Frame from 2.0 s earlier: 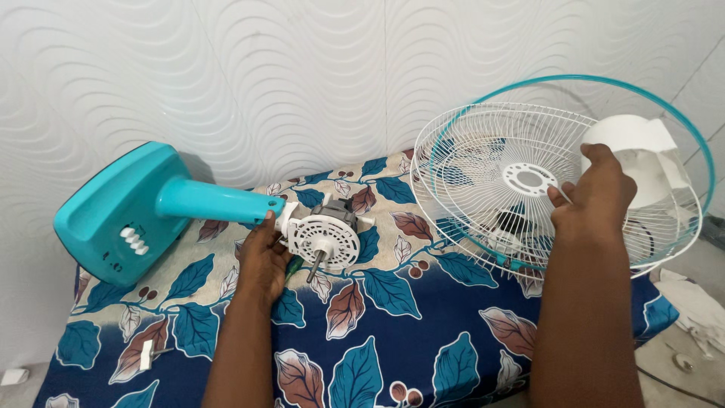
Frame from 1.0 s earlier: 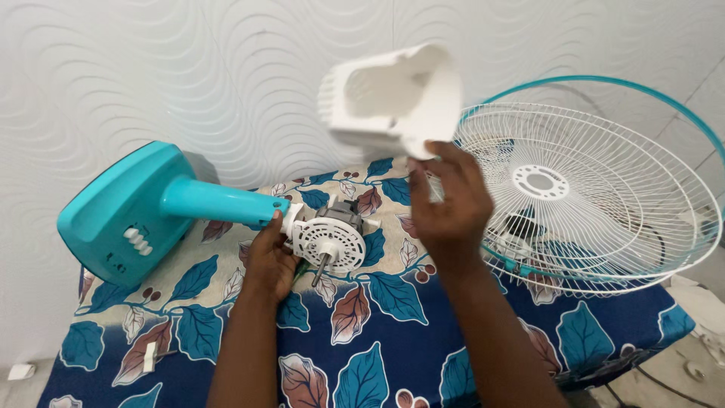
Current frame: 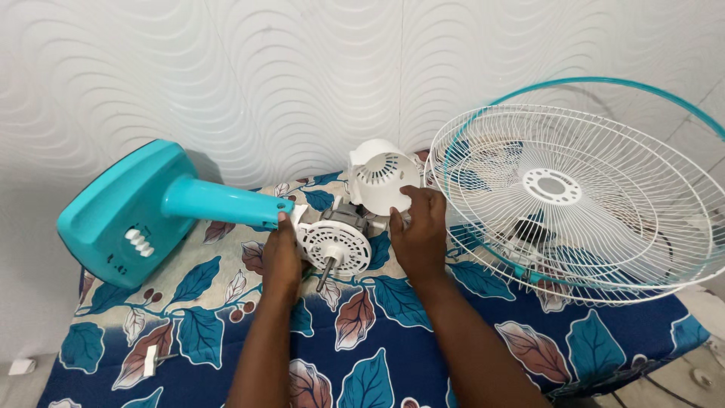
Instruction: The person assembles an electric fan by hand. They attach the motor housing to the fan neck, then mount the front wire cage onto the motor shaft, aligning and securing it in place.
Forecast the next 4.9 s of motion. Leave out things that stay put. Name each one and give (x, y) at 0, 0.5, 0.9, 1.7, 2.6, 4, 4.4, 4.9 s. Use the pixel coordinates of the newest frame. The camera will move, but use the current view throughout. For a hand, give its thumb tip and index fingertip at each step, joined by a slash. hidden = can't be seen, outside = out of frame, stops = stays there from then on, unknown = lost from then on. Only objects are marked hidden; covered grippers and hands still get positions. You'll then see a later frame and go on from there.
white plastic motor housing: (384, 177) (387, 174) (387, 175) (388, 170) (386, 175) (359, 184) (359, 184) (366, 181)
teal fan stand with motor: (193, 203) (193, 203) (193, 203) (195, 200) (176, 199) (179, 196) (173, 195) (174, 189)
green screwdriver: (298, 272) (296, 271) (264, 265) (241, 279) stops
left hand: (281, 214)/(296, 218) (291, 254)/(285, 257) (270, 271)/(258, 275) (298, 209)/(316, 222) (274, 205)/(296, 209) (283, 208)/(302, 214) (277, 208)/(299, 214) (283, 209)/(308, 217)
right hand: (392, 212)/(404, 188) (392, 212)/(404, 188) (396, 214)/(414, 186) (400, 205)/(431, 170) (407, 203)/(425, 174) (384, 227)/(394, 185) (391, 194)/(395, 187) (390, 189)/(387, 187)

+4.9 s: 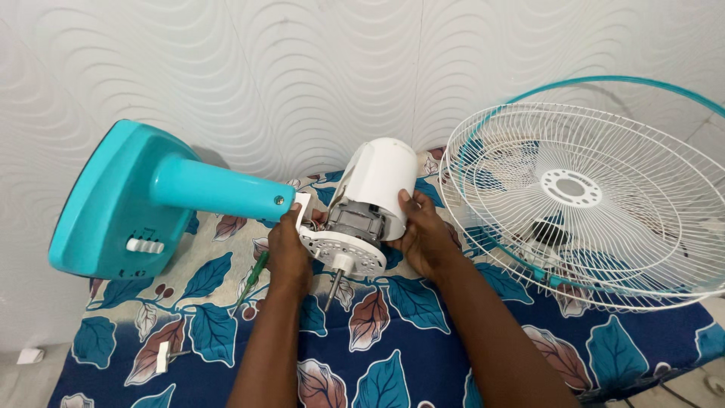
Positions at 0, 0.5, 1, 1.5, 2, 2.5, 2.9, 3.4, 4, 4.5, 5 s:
teal fan stand with motor: (182, 185) (174, 195) (173, 201) (173, 199) (171, 203) (175, 206) (178, 209) (172, 216) (174, 224) (175, 221) (179, 206)
left hand: (294, 207)/(318, 215) (296, 207)/(318, 213) (299, 208)/(321, 211) (300, 207)/(324, 212) (300, 204)/(321, 212) (306, 206)/(324, 211) (310, 206)/(327, 211) (312, 209)/(328, 210) (320, 208)/(322, 205) (331, 210)/(303, 211) (350, 228)/(312, 211)
right hand: (404, 190)/(399, 187) (402, 192)/(405, 180) (415, 182)/(405, 175) (407, 187)/(402, 179) (398, 195)/(413, 178) (395, 199)/(413, 179) (393, 201)/(408, 181) (398, 201)/(405, 180) (392, 205)/(411, 178) (392, 201)/(420, 179) (396, 199)/(414, 179)

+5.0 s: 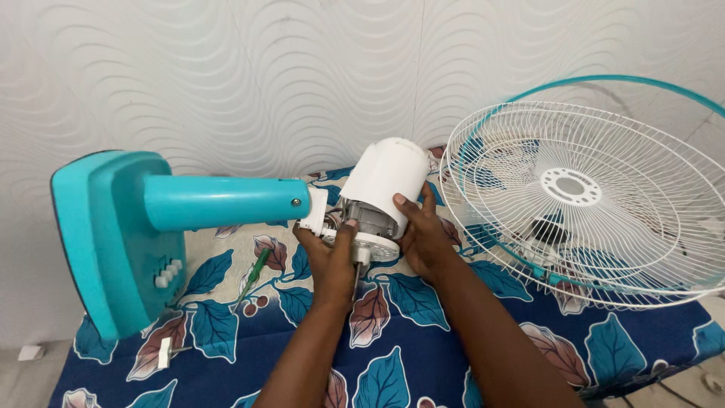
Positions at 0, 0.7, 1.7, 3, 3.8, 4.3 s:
white plastic motor housing: (385, 181) (392, 178) (396, 183) (385, 197) (386, 197) (391, 194)
teal fan stand with motor: (182, 203) (183, 190) (181, 188) (183, 188) (181, 198) (180, 199)
left hand: (351, 225)/(314, 208) (341, 227)/(310, 196) (339, 235)/(319, 194) (320, 205)/(305, 187) (317, 208)/(309, 189) (318, 208)/(314, 189)
right hand: (398, 197)/(416, 177) (406, 194)/(417, 170) (403, 194)/(430, 168) (391, 212)/(413, 178) (398, 205)/(418, 170) (406, 202)/(423, 162)

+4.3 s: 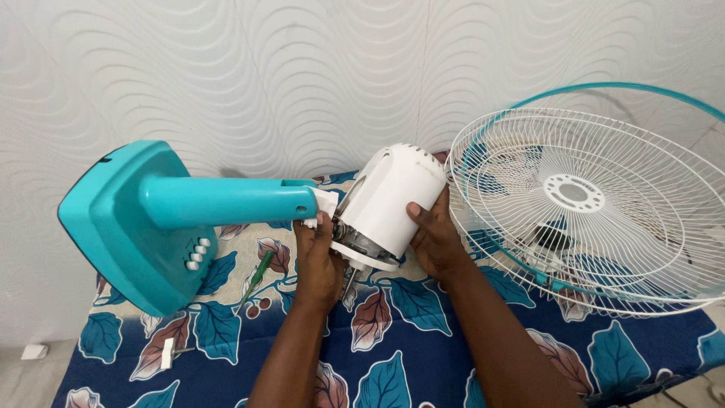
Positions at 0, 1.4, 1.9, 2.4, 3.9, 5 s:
white plastic motor housing: (393, 197) (397, 205) (398, 202) (390, 203) (380, 210) (381, 209)
teal fan stand with motor: (183, 202) (193, 196) (191, 198) (175, 203) (168, 209) (180, 202)
left hand: (320, 212)/(316, 192) (336, 216)/(332, 204) (332, 216)/(332, 205) (323, 217)/(323, 207) (288, 222)/(309, 204) (307, 212)/(316, 211)
right hand: (408, 206)/(425, 166) (405, 213)/(435, 172) (410, 208)/(434, 172) (403, 210)/(421, 174) (389, 226)/(418, 173) (392, 215)/(422, 178)

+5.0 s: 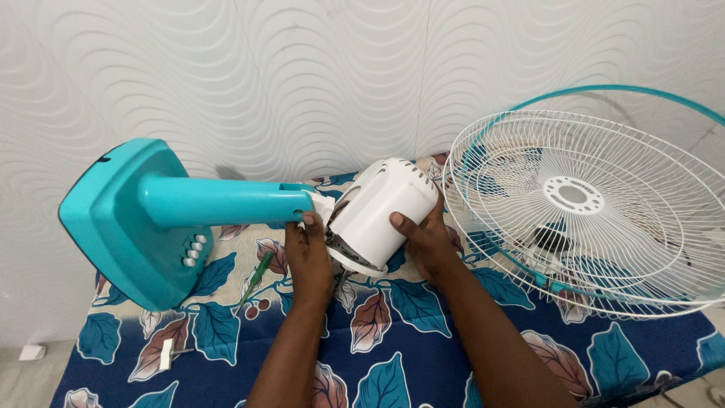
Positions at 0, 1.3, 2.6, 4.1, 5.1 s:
teal fan stand with motor: (181, 203) (183, 192) (209, 168) (220, 156) (223, 156)
left hand: (308, 214)/(317, 213) (302, 213)/(304, 197) (329, 221)/(310, 220) (387, 261)/(313, 191) (389, 268)/(318, 200)
right hand: (393, 217)/(423, 180) (382, 229)/(407, 181) (391, 206)/(410, 185) (398, 208)/(412, 182) (406, 197)/(413, 185)

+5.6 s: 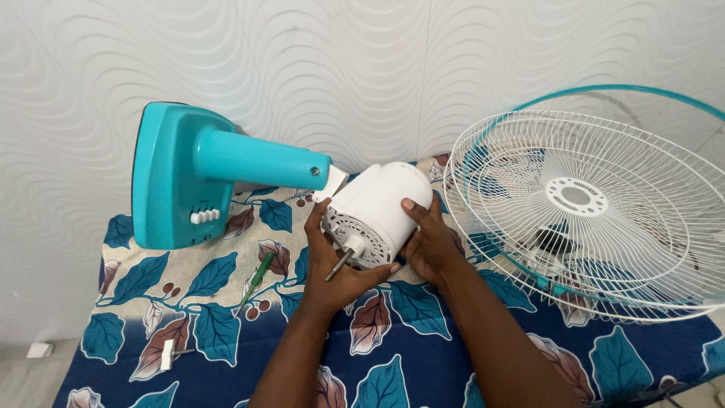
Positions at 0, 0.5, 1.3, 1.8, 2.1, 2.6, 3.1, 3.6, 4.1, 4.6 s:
teal fan stand with motor: (228, 158) (228, 158) (231, 157) (231, 156) (232, 156) (235, 155) (233, 156) (230, 157) (232, 162) (237, 174)
left hand: (396, 268)/(325, 202) (394, 271)/(330, 203) (399, 268)/(325, 190) (373, 235)/(328, 191) (375, 238)/(327, 192) (377, 236)/(322, 188) (385, 244)/(323, 186) (388, 239)/(325, 186) (388, 237)/(328, 189) (384, 246)/(326, 190)

